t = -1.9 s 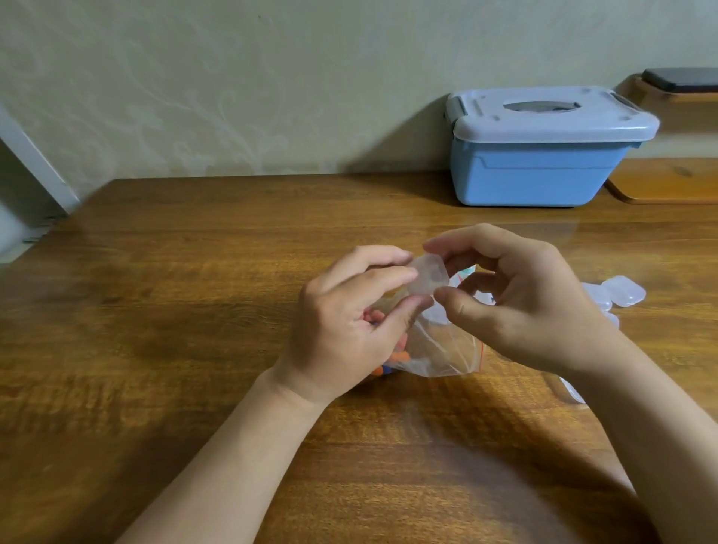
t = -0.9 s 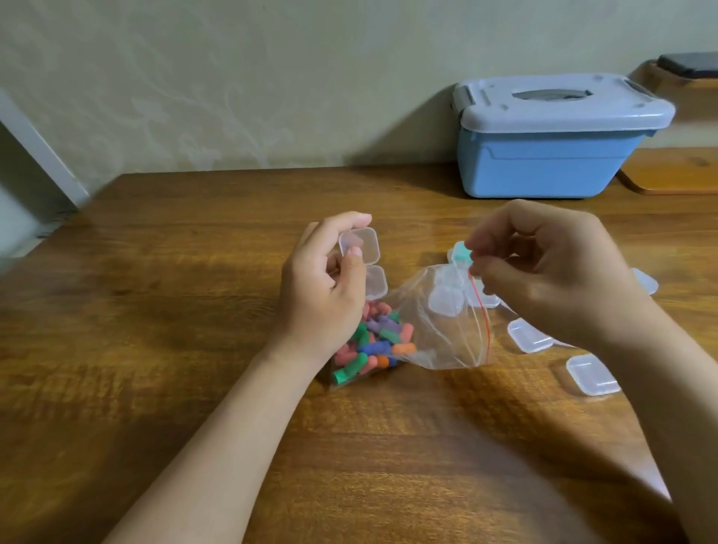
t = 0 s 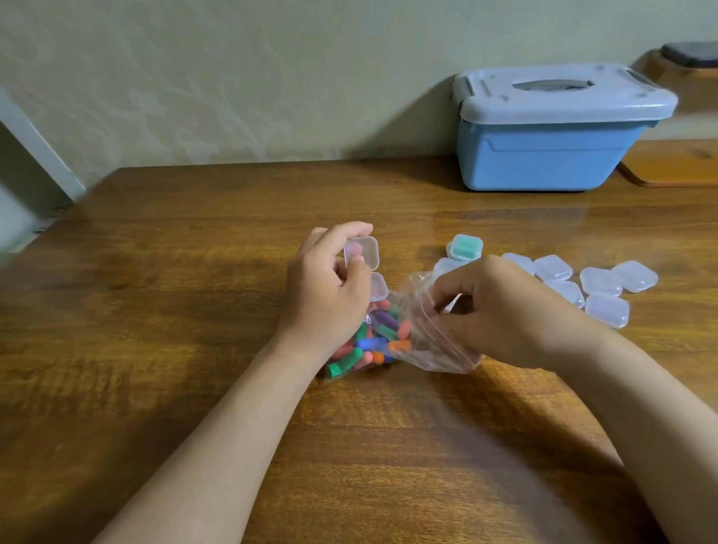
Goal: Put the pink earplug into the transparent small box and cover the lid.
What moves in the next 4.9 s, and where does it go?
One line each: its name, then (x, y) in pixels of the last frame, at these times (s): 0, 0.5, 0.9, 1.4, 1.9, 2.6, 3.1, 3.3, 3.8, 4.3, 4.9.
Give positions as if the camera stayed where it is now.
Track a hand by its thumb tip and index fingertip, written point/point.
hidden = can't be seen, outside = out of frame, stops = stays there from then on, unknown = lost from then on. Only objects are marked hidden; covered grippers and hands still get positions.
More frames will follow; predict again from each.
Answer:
small transparent hinged box: (367, 269) (367, 270) (365, 268) (335, 262) (331, 286) (349, 288) (346, 288) (344, 287) (345, 288) (338, 285) (354, 275)
clear zip bag of colorful earplugs: (402, 331) (397, 334) (392, 332) (384, 331) (387, 331) (405, 324) (406, 327) (405, 326) (406, 325) (409, 311) (415, 319)
pink foam earplug: hidden hidden hidden hidden hidden hidden hidden hidden hidden (440, 291) (466, 246)
left hand: (354, 248)/(366, 221) (353, 248)/(365, 221) (352, 245)/(363, 219) (325, 251)/(346, 233) (356, 291)/(361, 300) (378, 304)/(375, 298) (379, 304)/(373, 298) (379, 296)/(371, 294) (384, 291)/(376, 293) (367, 288)/(364, 289) (367, 231)/(374, 254)
right hand: (438, 318)/(425, 327) (429, 320)/(425, 342) (398, 330)/(410, 322) (427, 317)/(428, 332) (420, 307)/(461, 329) (404, 307)/(430, 323) (419, 315)/(439, 321) (419, 322)/(449, 326) (431, 311)/(465, 326) (457, 283)/(454, 292) (472, 235)/(465, 258)

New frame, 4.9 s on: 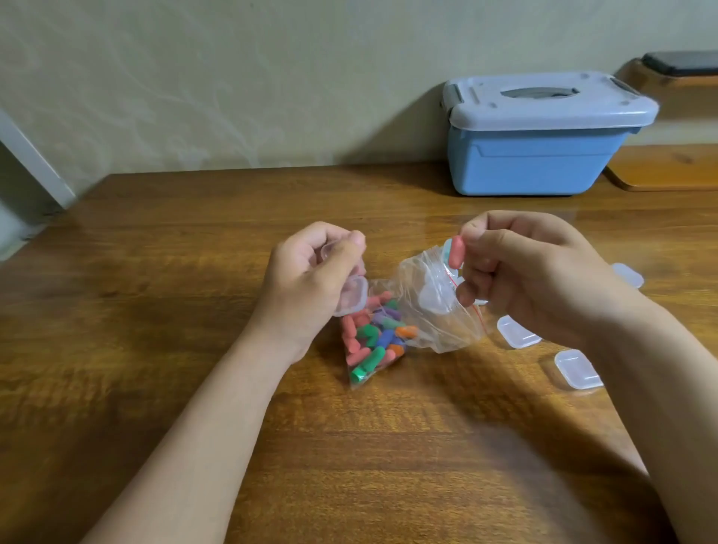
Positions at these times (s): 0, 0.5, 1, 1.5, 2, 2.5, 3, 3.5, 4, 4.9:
small transparent hinged box: (346, 280) (401, 283) (402, 281) (405, 289) (399, 283) (399, 282) (400, 288) (402, 284) (407, 283) (470, 232)
pink foam earplug: (455, 251) (427, 271) (406, 296) (403, 294) (400, 286) (399, 289) (398, 291) (400, 282) (406, 282) (470, 231)
pink foam earplug: (484, 266) (486, 257) (473, 256) (460, 254) (428, 271) (409, 281) (408, 298) (408, 287) (410, 289) (474, 237)
left hand: (358, 237)/(365, 260) (384, 276)/(411, 258) (405, 291)/(427, 266) (407, 295)/(418, 266) (403, 287)/(406, 257) (405, 288)/(406, 254) (390, 264)/(410, 255) (410, 284)/(401, 255) (400, 276)/(406, 272) (384, 276)/(386, 260)
right hand: (461, 240)/(454, 262) (432, 261)/(438, 272) (411, 305)/(415, 301) (456, 268)/(442, 249) (430, 274)/(425, 258) (425, 279)/(401, 270) (422, 293)/(400, 274) (418, 301)/(403, 254) (413, 294)/(406, 277) (480, 241)/(468, 221)

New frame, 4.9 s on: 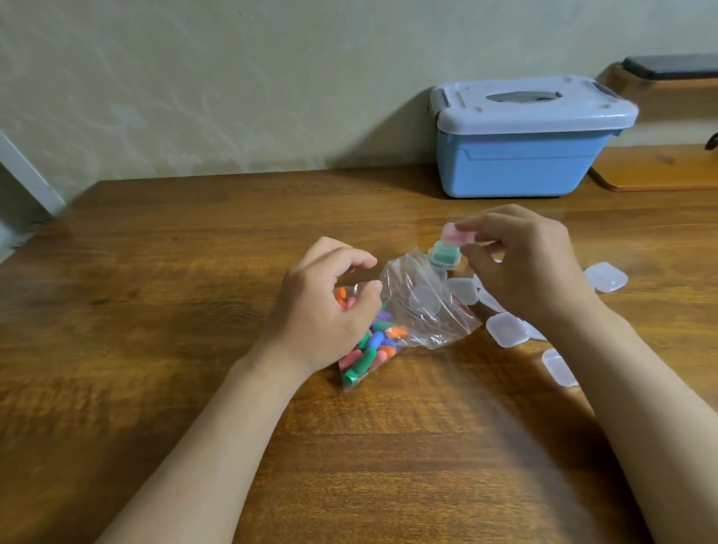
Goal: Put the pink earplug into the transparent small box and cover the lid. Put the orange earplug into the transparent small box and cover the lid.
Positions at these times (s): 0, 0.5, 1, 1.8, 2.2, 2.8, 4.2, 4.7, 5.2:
small transparent hinged box: (458, 234) (482, 242) (469, 262) hidden hidden hidden hidden hidden (470, 261)
small transparent hinged box: hidden hidden hidden (477, 262) (412, 289) (403, 276) (413, 276) (373, 257) (378, 257)
clear zip bag of colorful earplugs: (404, 315) (404, 315) (404, 315) (404, 315) (404, 315) (404, 315) (404, 315) (404, 315) (396, 339)
pink foam earplug: (458, 233) (482, 240) (467, 260) hidden hidden hidden hidden hidden (470, 258)
pink foam earplug: (461, 239) (483, 245) (468, 266) hidden hidden hidden hidden hidden hidden
left hand: (373, 279)/(376, 263) (378, 290)/(380, 271) (381, 297)/(385, 281) (378, 299)/(391, 282) (394, 282)/(395, 260) (408, 295)/(397, 250) (413, 307)/(403, 242) (379, 274)/(368, 230) (380, 275)/(367, 232)
right hand: (467, 242)/(456, 223) (491, 243)/(481, 228) (467, 252)/(468, 254) (482, 272)/(474, 246) (430, 302)/(420, 266) (407, 297)/(403, 253) (448, 236)/(438, 232) (445, 289)/(445, 281) (432, 319)/(426, 340)

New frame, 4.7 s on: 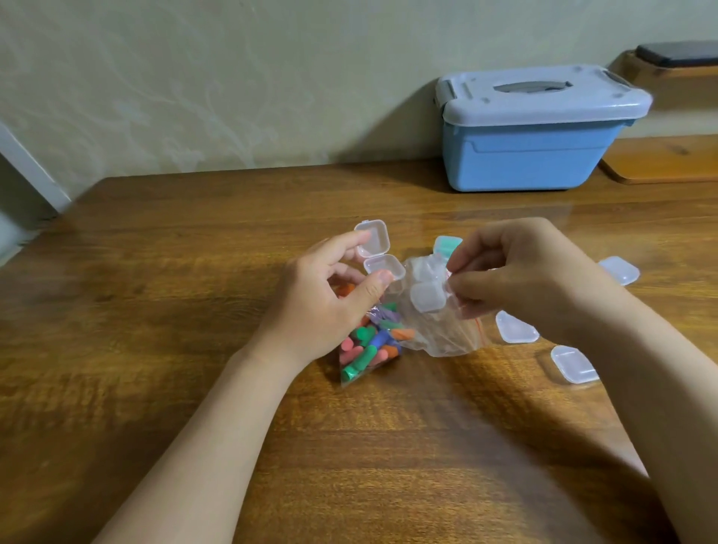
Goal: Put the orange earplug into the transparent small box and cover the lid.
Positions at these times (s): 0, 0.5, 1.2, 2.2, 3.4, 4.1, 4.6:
small transparent hinged box: (378, 252) (383, 252) (389, 259) (386, 258) (390, 264) stops
clear zip bag of colorful earplugs: (406, 323) (402, 335) (399, 342) (400, 327) (403, 336) stops
left hand: (384, 269)/(373, 224) (385, 270)/(372, 226) (390, 273)/(379, 231) (389, 273)/(379, 233) (395, 278)/(382, 237) (391, 281)/(384, 240) (388, 285)/(386, 242)
right hand: (452, 285)/(452, 276) (439, 314)/(432, 336) (419, 305)/(405, 325) (425, 299)/(418, 301) (435, 325)/(437, 331) (412, 320)/(393, 320) (408, 331)/(411, 322)

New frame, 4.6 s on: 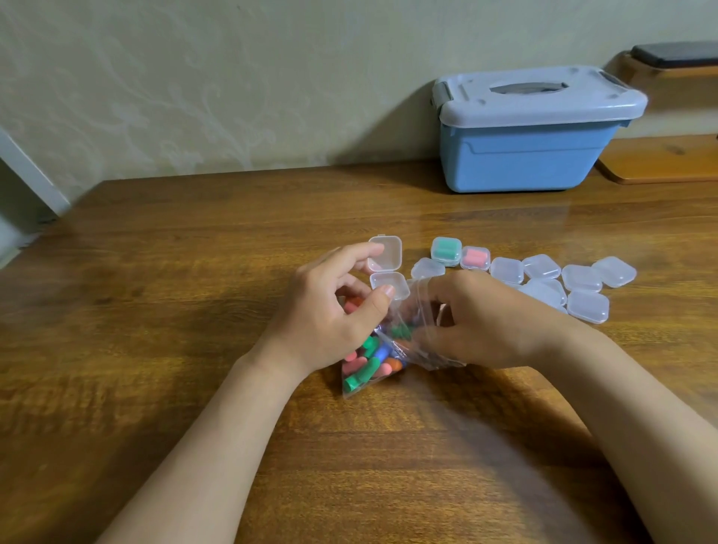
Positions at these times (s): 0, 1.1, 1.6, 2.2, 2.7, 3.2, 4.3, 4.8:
small transparent hinged box: (387, 269) (385, 268) (386, 273) (385, 275) (384, 275) (400, 274) (412, 281) (401, 272)
clear zip bag of colorful earplugs: (397, 339) (392, 341) (391, 346) (413, 334) stops
green foam earplug: hidden hidden hidden (422, 329) (462, 304) (466, 255) (414, 301) (404, 291)
green foam earplug: hidden hidden hidden (431, 322) (470, 292) (477, 242) (424, 277) (419, 286)
left hand: (385, 286)/(383, 244) (385, 291)/(383, 242) (383, 296)/(385, 246) (383, 300)/(387, 248) (383, 300)/(386, 250) (400, 300)/(399, 248) (403, 297)/(405, 284) (392, 283)/(393, 279)
right hand: (405, 332)/(409, 324) (402, 344)/(408, 328) (395, 362)/(397, 341) (441, 328)/(428, 325) (486, 299)/(475, 302) (485, 252)/(471, 250) (427, 289)/(424, 277) (427, 298)/(417, 286)

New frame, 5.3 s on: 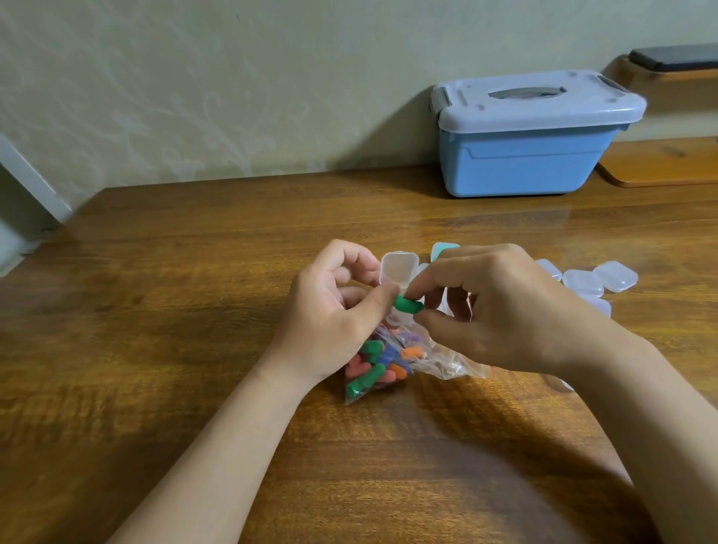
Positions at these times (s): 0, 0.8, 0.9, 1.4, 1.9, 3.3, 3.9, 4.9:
small transparent hinged box: (402, 286) (405, 287) (404, 286) (396, 275) (409, 278) (477, 220) (482, 246) (474, 247)
green foam earplug: (404, 298) (404, 299) (403, 299) (399, 289) (407, 277) (475, 218) (480, 243) (473, 245)
green foam earplug: (408, 305) (407, 313) (407, 311) (403, 302) (409, 283) (477, 224) (482, 248) (472, 250)
left hand: (394, 287)/(379, 271) (391, 295)/(396, 266) (389, 294)/(394, 265) (383, 282)/(387, 257) (395, 301)/(400, 265) (388, 286)/(389, 257) (385, 288)/(389, 263) (386, 290)/(393, 273)
right hand: (417, 318)/(403, 303) (423, 302)/(412, 300) (424, 303)/(414, 302) (424, 289)/(420, 254) (415, 294)/(406, 257) (481, 234)/(482, 206) (493, 246)/(482, 226) (458, 295)/(441, 279)

